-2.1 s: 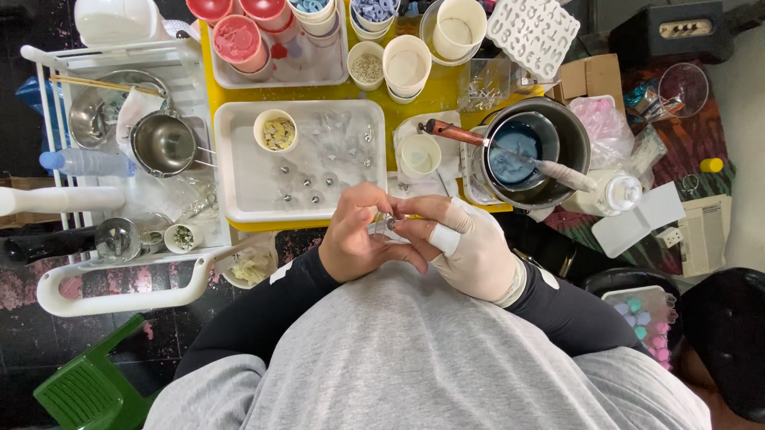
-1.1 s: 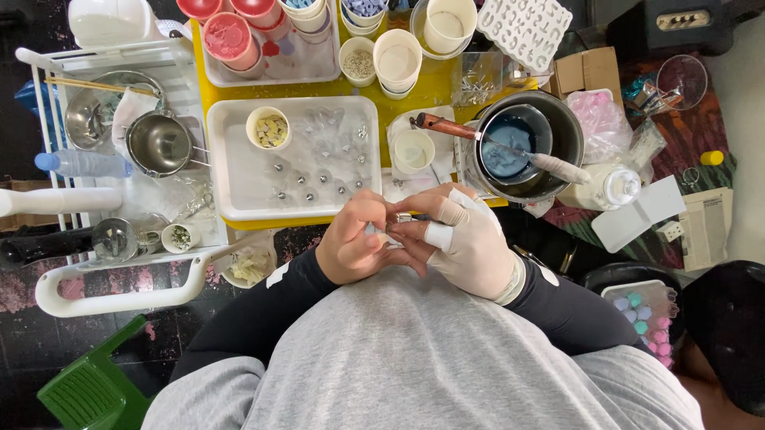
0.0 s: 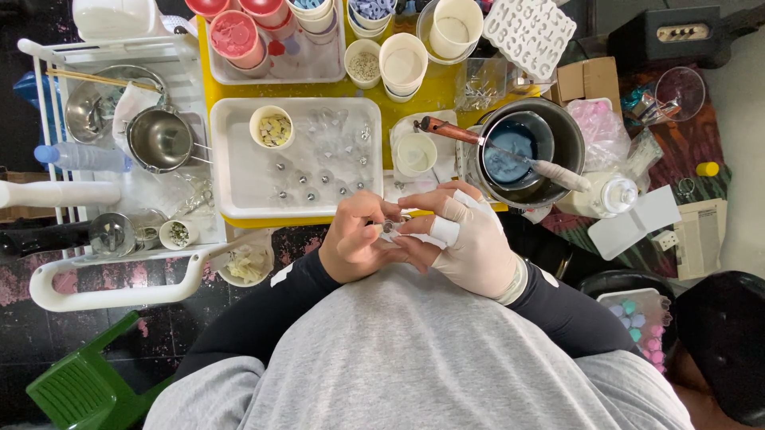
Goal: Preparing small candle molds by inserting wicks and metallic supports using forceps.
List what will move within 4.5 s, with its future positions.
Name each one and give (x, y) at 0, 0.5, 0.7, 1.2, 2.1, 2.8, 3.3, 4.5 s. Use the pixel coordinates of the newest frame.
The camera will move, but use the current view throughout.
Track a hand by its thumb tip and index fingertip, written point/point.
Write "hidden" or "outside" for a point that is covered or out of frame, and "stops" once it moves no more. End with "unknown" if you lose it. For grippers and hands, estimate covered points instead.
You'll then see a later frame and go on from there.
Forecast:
clear plastic candle mold: (386, 229) (387, 227) (388, 226) (374, 221) (293, 158) stops
left hand: (423, 259)/(378, 232) (421, 255)/(379, 228) (415, 275)/(363, 213) (395, 237)/(381, 189) (310, 170)/(285, 151) (318, 177)/(291, 151) (356, 189)/(344, 162) (391, 211)/(391, 195)
right hand: (400, 241)/(406, 230) (398, 241)/(399, 229) (401, 255)/(405, 192) (402, 225)/(392, 183) (408, 203)/(412, 194) (410, 199)/(416, 192) (410, 196)/(415, 193) (402, 226)/(410, 204)

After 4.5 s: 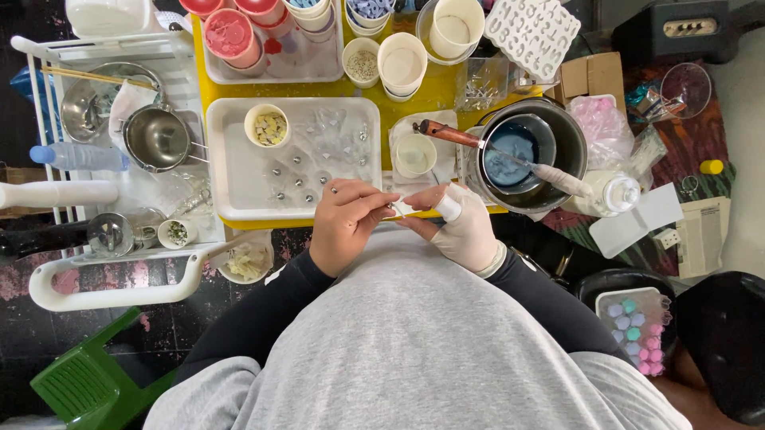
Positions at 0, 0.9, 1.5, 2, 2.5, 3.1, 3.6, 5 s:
clear plastic candle mold: hidden hidden hidden (330, 158) (394, 202) (400, 209) (398, 213) (395, 221)
small metal wick support: (396, 207) (403, 210) (408, 213) (416, 211) (409, 202) (400, 214) stops
left hand: (393, 212)/(393, 196) (390, 210)/(387, 177) (344, 175)/(319, 143) (344, 175)/(329, 146) (401, 216)/(398, 182) (410, 225)/(396, 197) (411, 228)/(397, 202) (409, 229)/(396, 214)
right hand: (403, 227)/(412, 205) (409, 218)/(412, 208) (419, 222)/(418, 212) (423, 218)/(427, 212) (415, 213)/(420, 204) (409, 224)/(411, 216) (410, 225)/(411, 216) (407, 229)/(401, 218)

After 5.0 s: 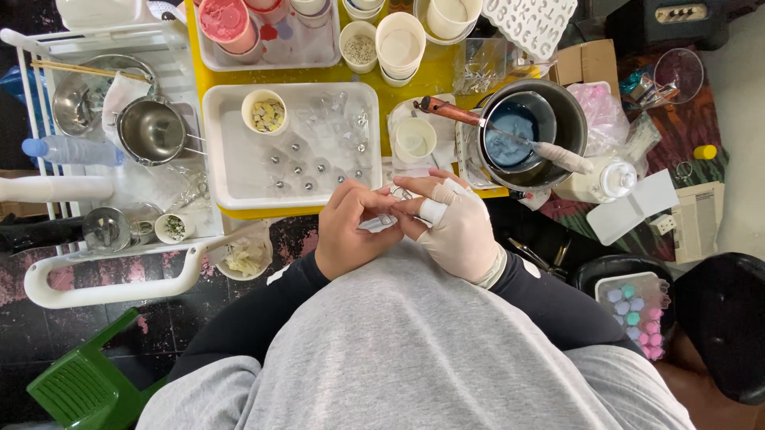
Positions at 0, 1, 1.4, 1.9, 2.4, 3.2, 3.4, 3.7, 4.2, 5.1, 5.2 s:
clear plastic candle mold: (387, 208) (316, 164) hidden hidden hidden hidden (334, 146) stops
clear plastic candle mold: hidden hidden hidden hidden hidden (344, 140) (363, 165) (379, 193) (385, 205) (393, 198) (393, 198)
small metal wick support: (392, 205) (318, 164) hidden hidden hidden hidden (333, 147) stops
small metal wick support: hidden hidden hidden hidden (400, 179) (412, 184) (412, 183) (407, 191) (410, 205) (412, 214) (411, 216)
left hand: (402, 217)/(388, 201) (334, 177)/(308, 151) (337, 156)/(315, 140) (344, 150)/(324, 133) (340, 153)/(320, 136) (348, 149)/(343, 144) (358, 178)/(354, 175) (366, 193)/(389, 189) (405, 206)/(401, 211) (409, 223)/(410, 216) (408, 224)/(409, 217)
right hand: (400, 216)/(394, 205) (413, 178)/(416, 172) (397, 187)/(402, 178) (396, 183)/(405, 182) (404, 189)/(411, 186) (414, 194)/(416, 190) (414, 194)/(416, 187) (412, 203)/(415, 195) (417, 215)/(420, 202) (426, 216)/(421, 211) (425, 219)/(419, 212)

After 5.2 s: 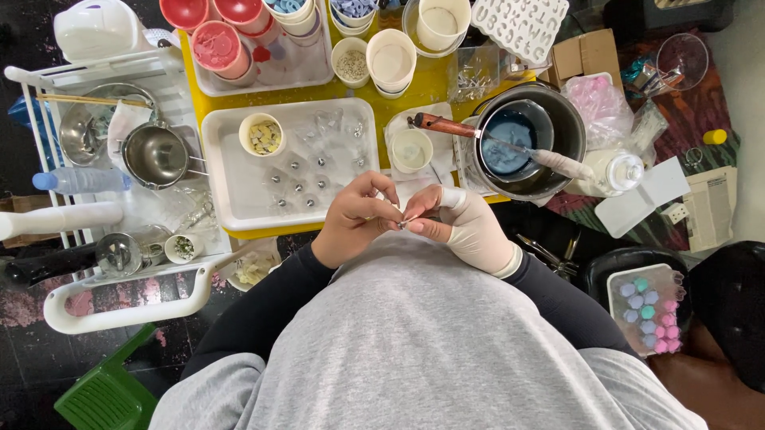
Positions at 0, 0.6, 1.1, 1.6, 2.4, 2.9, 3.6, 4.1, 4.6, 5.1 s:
small metal wick support: (403, 222) (406, 215) (403, 213) (408, 211) (403, 212) (412, 198) (392, 206) stops
left hand: (401, 230)/(401, 223) (414, 237)/(401, 201) (410, 222)/(403, 203) (411, 220)/(405, 205) (409, 220)/(402, 205) (399, 215)/(366, 167) (400, 214)/(381, 179) (401, 213)/(384, 179) (396, 214)/(392, 184) (397, 216)/(383, 194)
right hand: (416, 224)/(411, 218) (416, 220)/(419, 212) (413, 213)/(417, 200) (415, 209)/(421, 202) (412, 215)/(414, 208) (420, 207)/(423, 199) (400, 219)/(402, 211) (400, 219)/(400, 209) (397, 220)/(399, 212) (390, 223)/(391, 215)

